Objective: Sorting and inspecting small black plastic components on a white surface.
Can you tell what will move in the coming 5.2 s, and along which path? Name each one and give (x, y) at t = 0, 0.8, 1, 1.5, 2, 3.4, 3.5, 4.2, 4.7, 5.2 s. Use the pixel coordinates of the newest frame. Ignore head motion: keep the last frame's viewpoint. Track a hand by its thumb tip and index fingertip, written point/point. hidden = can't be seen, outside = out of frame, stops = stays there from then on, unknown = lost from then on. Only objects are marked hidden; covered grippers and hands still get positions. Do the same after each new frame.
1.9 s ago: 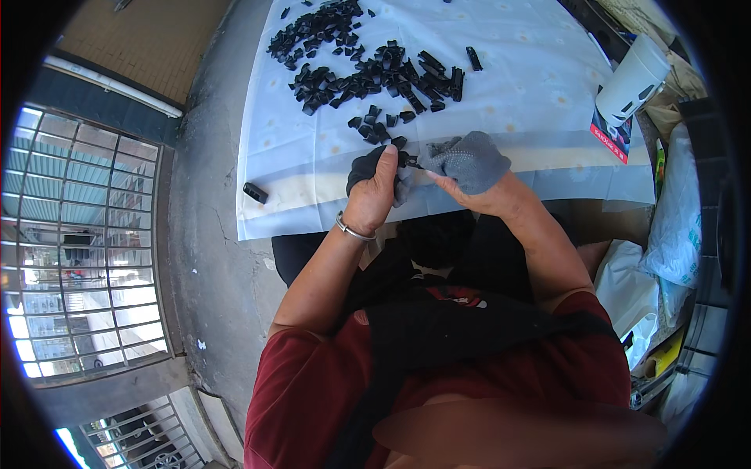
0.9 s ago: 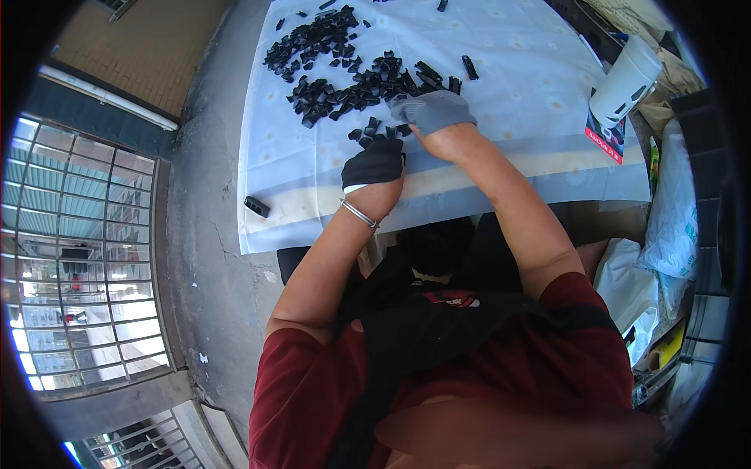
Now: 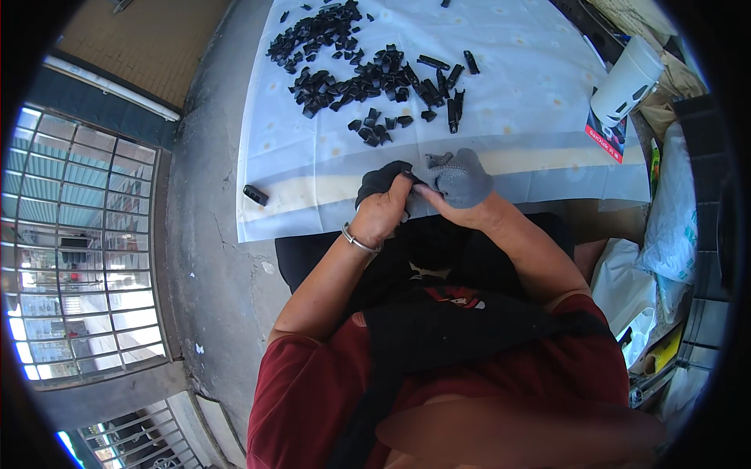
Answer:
long black plastic shell: (452, 115) (452, 115) (452, 115) (451, 127) (450, 140) (412, 169) hidden hidden hidden hidden
long black plastic shell: (459, 103) (459, 103) (459, 103) (459, 103) (459, 103) (459, 103) (459, 103) hidden hidden (419, 151)
long black plastic shell: (433, 62) (433, 62) (433, 62) (433, 62) (433, 62) (433, 62) (433, 62) (433, 62) (420, 68) (444, 123)
left hand: (406, 170)/(414, 184) (399, 154)/(407, 179) (409, 163)/(409, 180) (384, 140)/(384, 129) (386, 148)/(387, 133) (403, 159)/(404, 180) (406, 163)/(405, 182) (373, 136)/(373, 127) (377, 148)/(373, 141) (374, 160)/(373, 141)
right hand: (420, 186)/(418, 167) (435, 188)/(425, 173) (425, 194)/(419, 180) (459, 118)/(445, 111) (450, 144)/(447, 119) (432, 189)/(423, 178) (424, 193)/(419, 181) (464, 120)/(455, 110) (441, 82)/(440, 72) (436, 155)/(433, 134)

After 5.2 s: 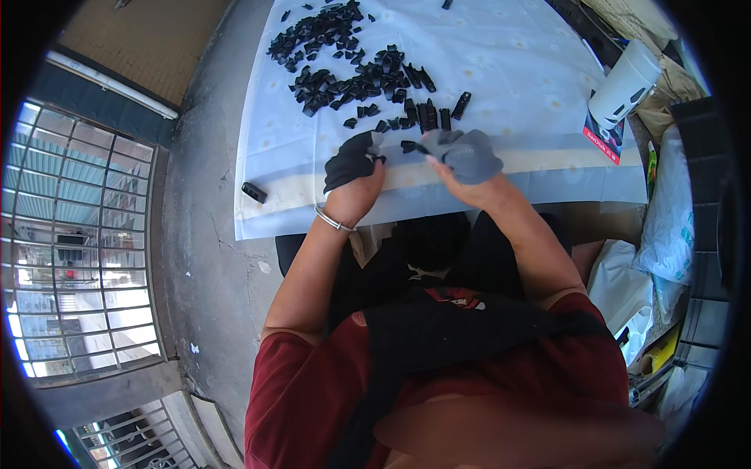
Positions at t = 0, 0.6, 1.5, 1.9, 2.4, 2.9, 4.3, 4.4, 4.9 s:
long black plastic shell: (420, 149) (414, 171) (420, 193) hidden hidden hidden hidden hidden hidden
long black plastic shell: (461, 106) (461, 106) (461, 106) (456, 100) (462, 108) (462, 108) hidden hidden (410, 189)
long black plastic shell: (445, 120) (445, 120) (445, 120) (444, 127) (443, 136) (410, 183) hidden hidden hidden
small black plastic cap: (407, 147) (407, 147) (407, 147) (402, 152) (394, 159) hidden hidden hidden hidden
left hand: (373, 159)/(372, 140) (388, 161)/(401, 174) (397, 165)/(393, 168) (400, 148)/(405, 139) (391, 160)/(391, 165) (402, 169)/(410, 178) (372, 137)/(369, 127) (372, 141)/(371, 133) (418, 195)/(418, 189)
right hand: (436, 155)/(432, 134) (423, 187)/(423, 166) (437, 181)/(430, 168) (454, 130)/(445, 123) (451, 146)/(450, 131) (414, 187)/(411, 171) (463, 116)/(464, 103) (458, 127)/(456, 116) (424, 191)/(419, 178)

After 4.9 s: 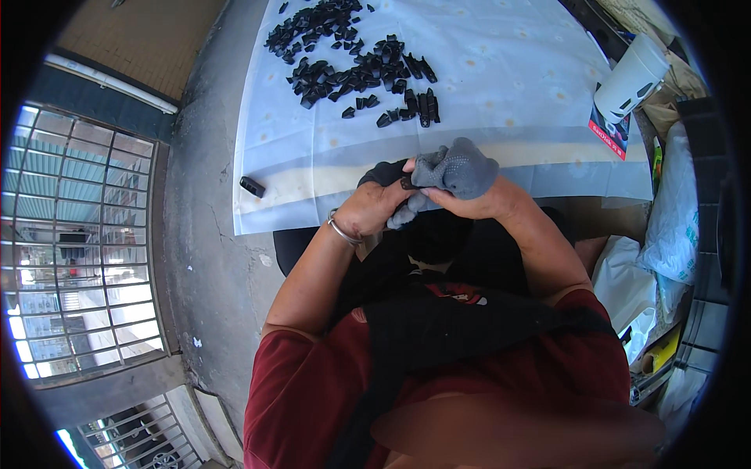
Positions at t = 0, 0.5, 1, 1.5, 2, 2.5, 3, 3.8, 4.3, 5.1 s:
long black plastic shell: (410, 183) (423, 173) (414, 164) hidden hidden hidden hidden hidden hidden hidden
long black plastic shell: (433, 106) (433, 106) (433, 106) (431, 105) (419, 117) (418, 118) (418, 118) (435, 129) (418, 146) (393, 175)
long black plastic shell: (424, 110) (424, 110) (424, 110) (424, 110) (413, 138) (400, 172) (404, 163) hidden hidden hidden
small black plastic cap: hidden hidden hidden hidden (394, 131) (394, 131) (394, 131) (396, 144) (395, 167) (388, 174)
left hand: (419, 189)/(419, 182) (407, 158)/(415, 167) (405, 156)/(409, 175) (385, 119)/(373, 113) (386, 153)/(375, 138) (390, 154)/(409, 165) (394, 156)/(398, 175) (393, 141)/(385, 131) (390, 163)/(375, 143) (390, 162)/(404, 156)
right hand: (425, 184)/(419, 171) (418, 186)/(418, 163) (429, 183)/(423, 173) (432, 113)/(442, 107) (443, 134)/(441, 119) (412, 181)/(413, 166) (426, 185)/(414, 171) (456, 136)/(449, 123) (449, 150)/(438, 138) (402, 182)/(399, 162)

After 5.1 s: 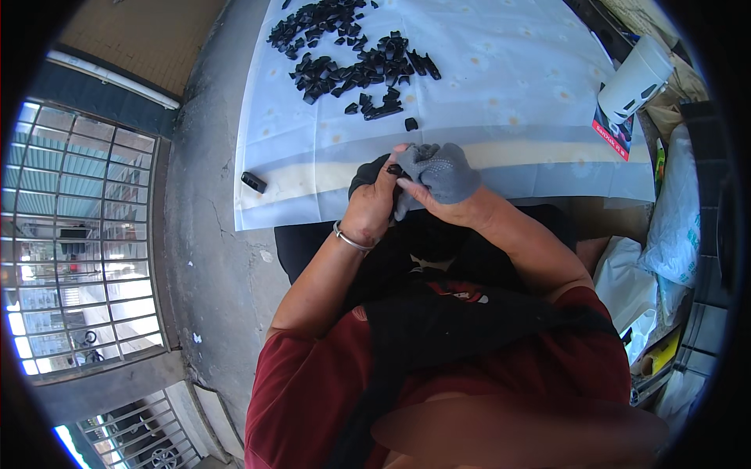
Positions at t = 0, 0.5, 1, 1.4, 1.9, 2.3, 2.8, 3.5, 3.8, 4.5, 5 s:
long black plastic shell: (397, 171) (416, 150) (402, 161) (408, 172) hidden hidden hidden hidden hidden hidden hidden
long black plastic shell: (384, 111) (384, 111) (384, 111) (384, 111) (421, 72) (442, 51) hidden hidden hidden hidden hidden
long black plastic shell: (432, 67) (432, 67) (432, 67) (432, 67) (432, 67) (432, 67) (439, 99) (452, 100) (452, 100) (452, 100) hidden
long black plastic shell: hidden hidden hidden hidden hidden hidden (433, 78) (415, 165) (419, 172) (410, 160) hidden
small black plastic cap: (411, 123) (411, 123) (411, 123) (411, 123) (404, 128) (399, 131) (394, 136) (406, 162) hidden hidden hidden
left hand: (394, 159)/(408, 153) (381, 148)/(395, 169) (383, 147)/(396, 171) (398, 165)/(402, 177) (430, 199)/(413, 192) (413, 136)/(414, 127) (391, 138)/(391, 128) (408, 154)/(416, 165) (404, 146)/(417, 165) (399, 147)/(407, 168) (351, 110)/(346, 102)
right hand: (406, 179)/(403, 159) (425, 163)/(426, 151) (427, 180)/(420, 168) (419, 190)/(414, 182) (389, 113)/(387, 105) (445, 55)/(446, 41) (439, 90)/(438, 74) (422, 170)/(418, 154) (418, 176)/(416, 157) (421, 181)/(416, 170) (464, 107)/(452, 99)

